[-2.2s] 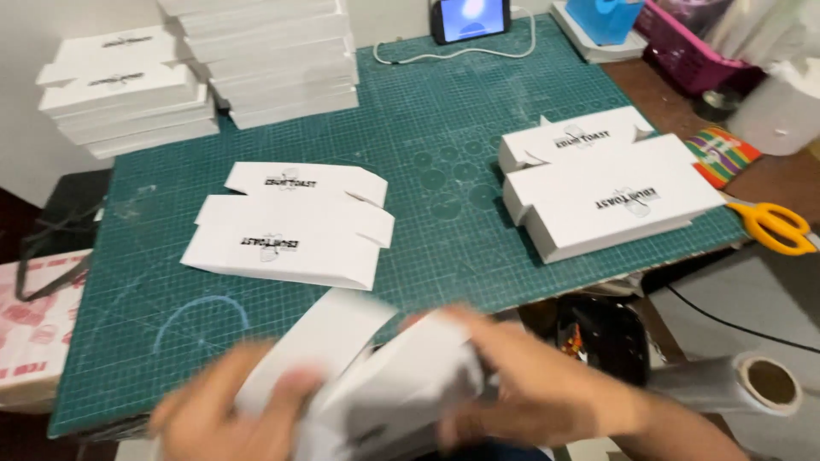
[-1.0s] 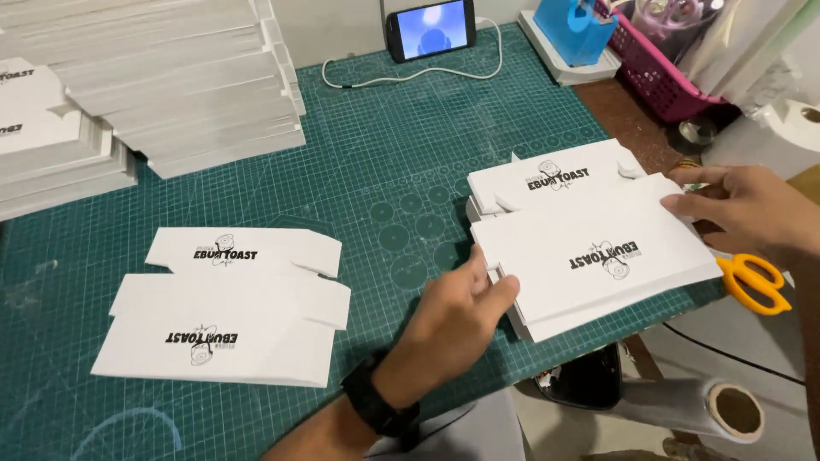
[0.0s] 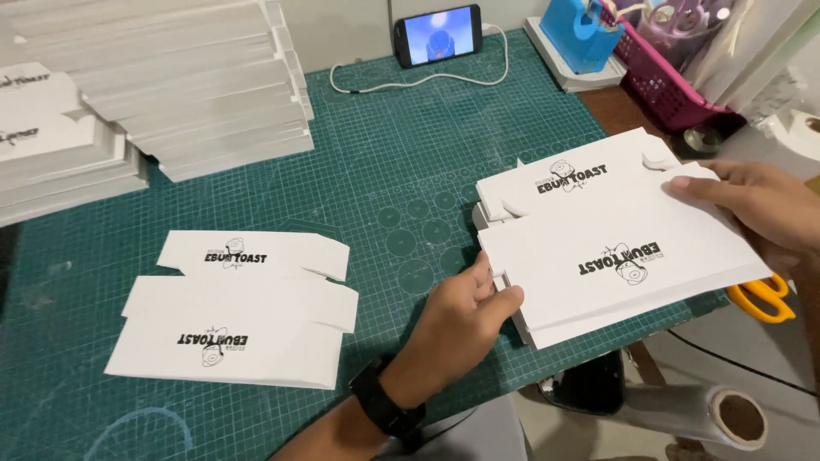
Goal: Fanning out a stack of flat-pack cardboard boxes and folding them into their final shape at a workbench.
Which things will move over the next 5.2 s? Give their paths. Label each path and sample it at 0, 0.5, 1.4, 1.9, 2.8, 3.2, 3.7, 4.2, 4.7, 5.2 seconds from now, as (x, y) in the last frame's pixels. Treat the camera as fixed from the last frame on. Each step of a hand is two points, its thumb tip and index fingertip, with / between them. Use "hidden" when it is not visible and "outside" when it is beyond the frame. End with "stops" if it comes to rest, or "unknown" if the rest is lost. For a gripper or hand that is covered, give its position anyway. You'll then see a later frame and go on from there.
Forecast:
thick stack of white box blanks: (609, 236) (663, 227) (677, 230) (659, 218) (605, 257) (610, 252) (666, 273) (683, 227) (697, 233) (694, 244)
left hand: (520, 289)/(504, 253) (498, 303)/(446, 244) (525, 249)/(516, 196) (523, 241)/(511, 200) (516, 291)/(485, 258) (515, 294)/(504, 256) (517, 324)/(491, 266) (540, 253)/(532, 206) (542, 251)/(552, 207) (561, 253)/(557, 206)
right hand: (671, 182)/(673, 196) (788, 220)/(747, 179) (732, 245)/(772, 237) (728, 229)/(751, 205) (668, 214)/(664, 219) (677, 207)/(673, 205) (781, 257)/(798, 209) (781, 250)/(745, 269) (767, 265)/(774, 261) (762, 269)/(790, 251)

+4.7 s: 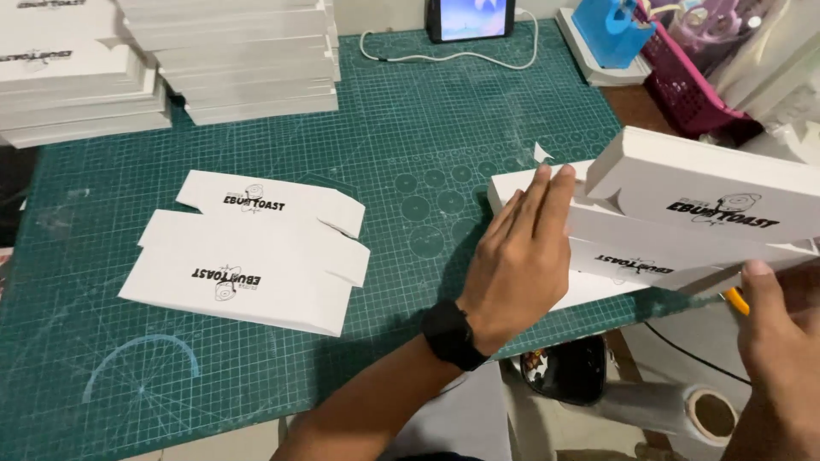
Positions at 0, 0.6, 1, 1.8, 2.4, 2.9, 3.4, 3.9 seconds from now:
thick stack of white box blanks: (698, 220) (694, 232) (710, 232) (725, 327) outside outside outside outside
left hand: (551, 221)/(567, 175) (568, 225)/(571, 175) (572, 227)/(578, 184) (634, 205)/(611, 230) outside/(310, 456) outside outside outside
right hand: (759, 262)/(765, 260) (753, 267)/(782, 252) outside outside/(816, 304) outside outside outside outside

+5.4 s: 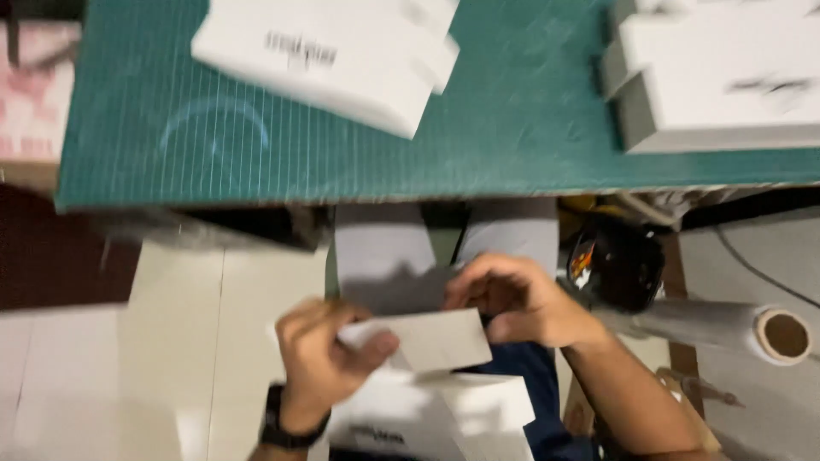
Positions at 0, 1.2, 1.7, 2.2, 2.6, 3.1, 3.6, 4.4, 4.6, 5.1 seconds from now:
thick stack of white box blanks: (423, 384) (402, 387) (407, 390) (409, 390) (409, 387) (412, 389) (423, 373) (421, 388) stops
left hand: (394, 337)/(365, 331) (352, 357)/(352, 335) (355, 361)/(357, 336) (364, 361)/(373, 317) (364, 364)/(373, 314) (361, 362)/(376, 315) (376, 357)/(386, 314) (367, 364)/(381, 320) stops
right hand: (487, 336)/(454, 294) (455, 366)/(446, 331) (456, 370)/(456, 330) (460, 352)/(450, 325) (457, 375)/(456, 329) (458, 361)/(456, 323) (470, 381)/(459, 326) (465, 373)/(459, 326) (466, 371)/(459, 327) (464, 360)/(456, 320)

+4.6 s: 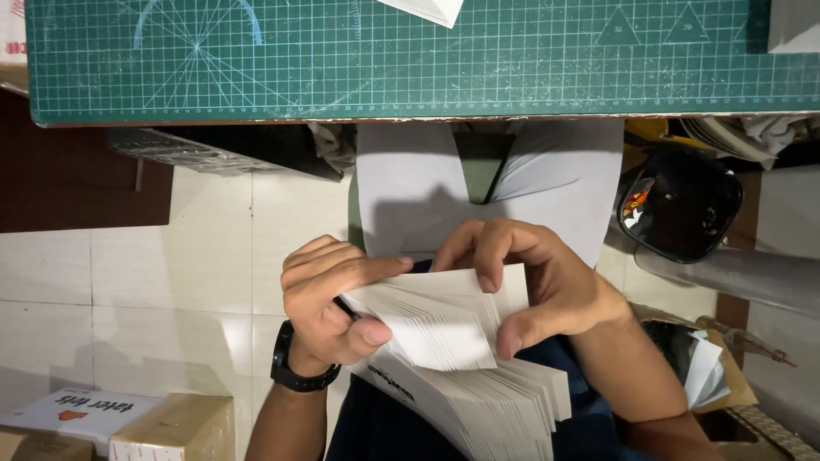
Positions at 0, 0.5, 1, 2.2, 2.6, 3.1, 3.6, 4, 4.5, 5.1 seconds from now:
left hand: (380, 331)/(402, 270) (384, 328)/(404, 268) (389, 332)/(406, 269) (385, 337)/(406, 267) (389, 336)/(408, 266) (383, 338)/(405, 268) (389, 341)/(410, 271) (389, 340)/(409, 271) (394, 340)/(410, 270) (396, 343)/(412, 268)
right hand: (500, 345)/(496, 289) (498, 328)/(492, 280) (493, 350)/(488, 294) (491, 340)/(492, 291) (497, 350)/(486, 295) (485, 337)/(486, 288) (481, 350)/(483, 292) (481, 327)/(483, 271) (477, 349)/(476, 290) (480, 320)/(485, 263)

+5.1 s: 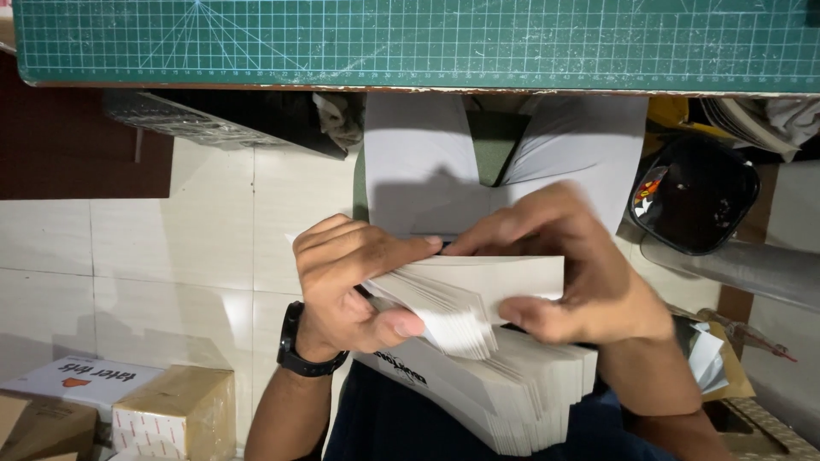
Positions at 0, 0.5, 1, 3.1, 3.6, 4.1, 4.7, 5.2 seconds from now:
thick stack of white box blanks: (469, 351) (471, 349) (468, 350) outside outside outside outside outside
right hand: (503, 308)/(513, 248) (493, 360)/(499, 275) (489, 329)/(496, 269) unknown

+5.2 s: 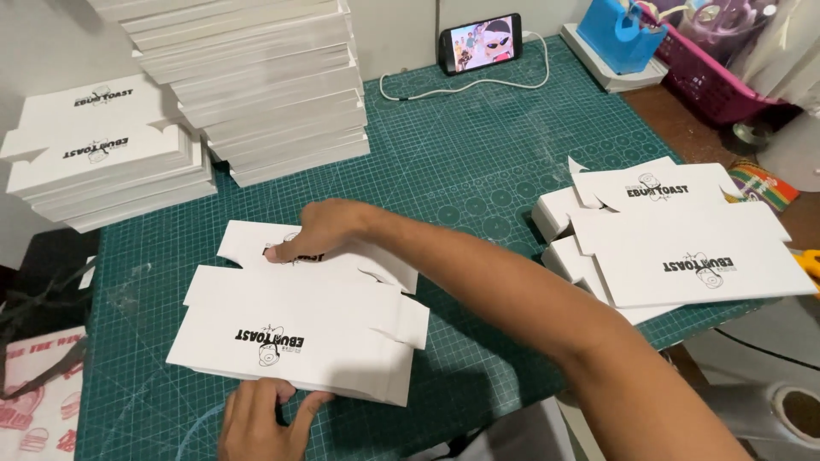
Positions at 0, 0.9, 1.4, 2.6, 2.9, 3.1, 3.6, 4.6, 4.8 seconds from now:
thick stack of white box blanks: (295, 311) (256, 362) (263, 378) (259, 368) (273, 350) (276, 354) (272, 351) (300, 340) (296, 350)
low stack of white box blanks: (374, 362) (283, 403) (248, 367) hidden hidden hidden hidden hidden hidden
left hand: (329, 390)/(290, 403) (251, 424)/(75, 460) (242, 409)/(129, 424) (234, 410)/(169, 418) (239, 405)/(165, 401) (239, 403)/(130, 423) (220, 415)/(186, 400) (227, 413)/(177, 390) (222, 428)/(106, 398)
right hand: (262, 257)/(319, 259) (288, 369)/(237, 308) (350, 355)/(337, 259) (378, 339)/(384, 265) (383, 327)/(386, 260) (383, 332)/(409, 247) (388, 322)/(408, 255) (382, 319)/(397, 262) (382, 321)/(396, 264)

